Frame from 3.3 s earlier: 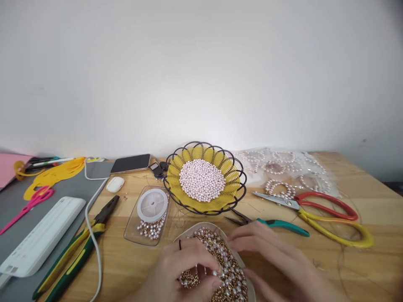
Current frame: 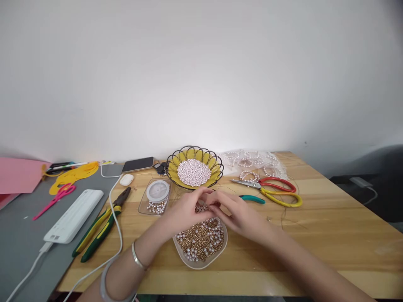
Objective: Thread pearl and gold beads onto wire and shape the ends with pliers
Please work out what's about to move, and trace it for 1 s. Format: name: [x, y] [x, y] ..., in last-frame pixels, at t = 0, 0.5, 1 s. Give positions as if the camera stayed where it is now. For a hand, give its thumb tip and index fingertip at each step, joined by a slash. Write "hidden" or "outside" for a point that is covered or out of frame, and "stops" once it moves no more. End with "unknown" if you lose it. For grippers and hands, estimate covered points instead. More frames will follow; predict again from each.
left hand: [212, 213]/[214, 197] [208, 200]/[209, 207] [209, 205]/[208, 213]
right hand: [210, 209]/[206, 209] [214, 201]/[210, 204] [214, 201]/[210, 204]

